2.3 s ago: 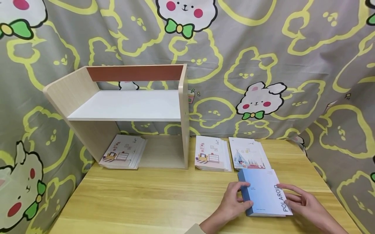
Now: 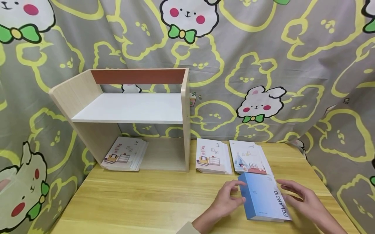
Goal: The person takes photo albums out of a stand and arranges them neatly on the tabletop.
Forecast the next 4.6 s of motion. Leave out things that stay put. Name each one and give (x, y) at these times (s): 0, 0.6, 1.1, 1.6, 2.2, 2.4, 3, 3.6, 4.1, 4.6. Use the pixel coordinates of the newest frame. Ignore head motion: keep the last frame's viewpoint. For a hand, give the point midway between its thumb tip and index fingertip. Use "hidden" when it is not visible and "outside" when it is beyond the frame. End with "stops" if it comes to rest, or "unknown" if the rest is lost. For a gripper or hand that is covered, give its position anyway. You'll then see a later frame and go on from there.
left hand: (248, 194) (240, 188) (233, 183) (225, 177) (211, 168) (206, 166) (198, 163) (185, 158) (172, 153) (164, 151)
right hand: (281, 190) (278, 181) (274, 177) (268, 172) (261, 163) (258, 162) (246, 158) (235, 156) (224, 155) (215, 154)

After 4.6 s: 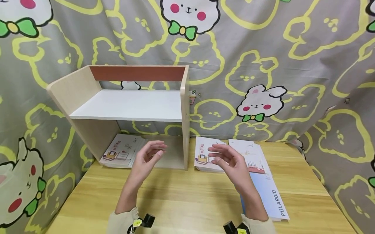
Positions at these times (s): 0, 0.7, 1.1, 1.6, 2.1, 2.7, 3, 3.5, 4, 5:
left hand: (163, 149) (153, 152) (142, 148) (132, 147) (121, 146) (112, 147) (109, 149) (108, 151) (109, 151) (106, 157)
right hand: (214, 153) (201, 157) (196, 158) (185, 159) (173, 162) (166, 161) (161, 162) (156, 163) (153, 164) (145, 167)

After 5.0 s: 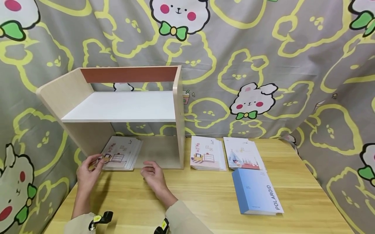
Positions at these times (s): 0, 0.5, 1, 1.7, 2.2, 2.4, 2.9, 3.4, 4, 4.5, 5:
right hand: (141, 168) (138, 169) (137, 168) (133, 167) (130, 167) (130, 167) (128, 167) (129, 168) (130, 169) stops

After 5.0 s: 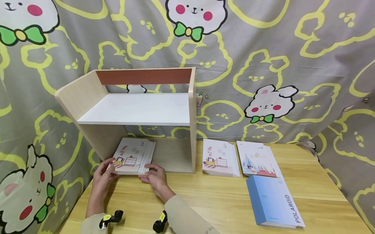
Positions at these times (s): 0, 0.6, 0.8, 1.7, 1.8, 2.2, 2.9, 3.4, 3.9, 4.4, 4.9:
right hand: (144, 173) (148, 170) (151, 166) (152, 164) (153, 164) stops

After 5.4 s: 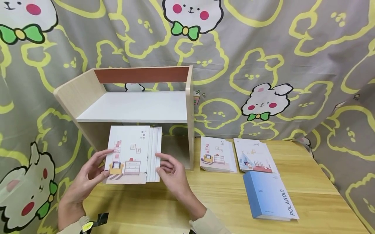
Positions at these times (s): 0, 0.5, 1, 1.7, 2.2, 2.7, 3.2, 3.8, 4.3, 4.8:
white photo album with room illustration: (133, 154) (135, 152) (138, 149) (144, 146) (151, 145) (157, 146) (163, 146) (175, 147) (182, 149) (189, 150)
left hand: (109, 162) (110, 161) (112, 159) (118, 156) (126, 155) (132, 155) (139, 156) (150, 157) (158, 158) (165, 159)
right hand: (155, 163) (158, 162) (163, 159) (170, 156) (177, 155) (183, 155) (191, 155) (202, 156) (210, 157) (216, 157)

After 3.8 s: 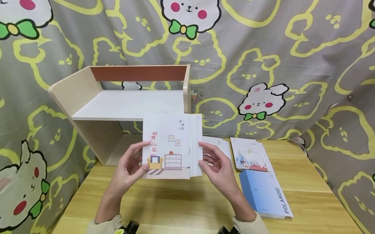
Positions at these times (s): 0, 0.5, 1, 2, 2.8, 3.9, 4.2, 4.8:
white photo album with room illustration: (172, 146) (180, 148) (186, 149) (203, 150) (215, 149) (218, 153) (217, 154) (218, 157)
left hand: (147, 156) (156, 157) (162, 158) (179, 160) (192, 156) (196, 157) (196, 157) (198, 159)
right hand: (199, 154) (207, 156) (213, 155) (231, 157) (243, 155) (244, 152) (241, 152) (241, 154)

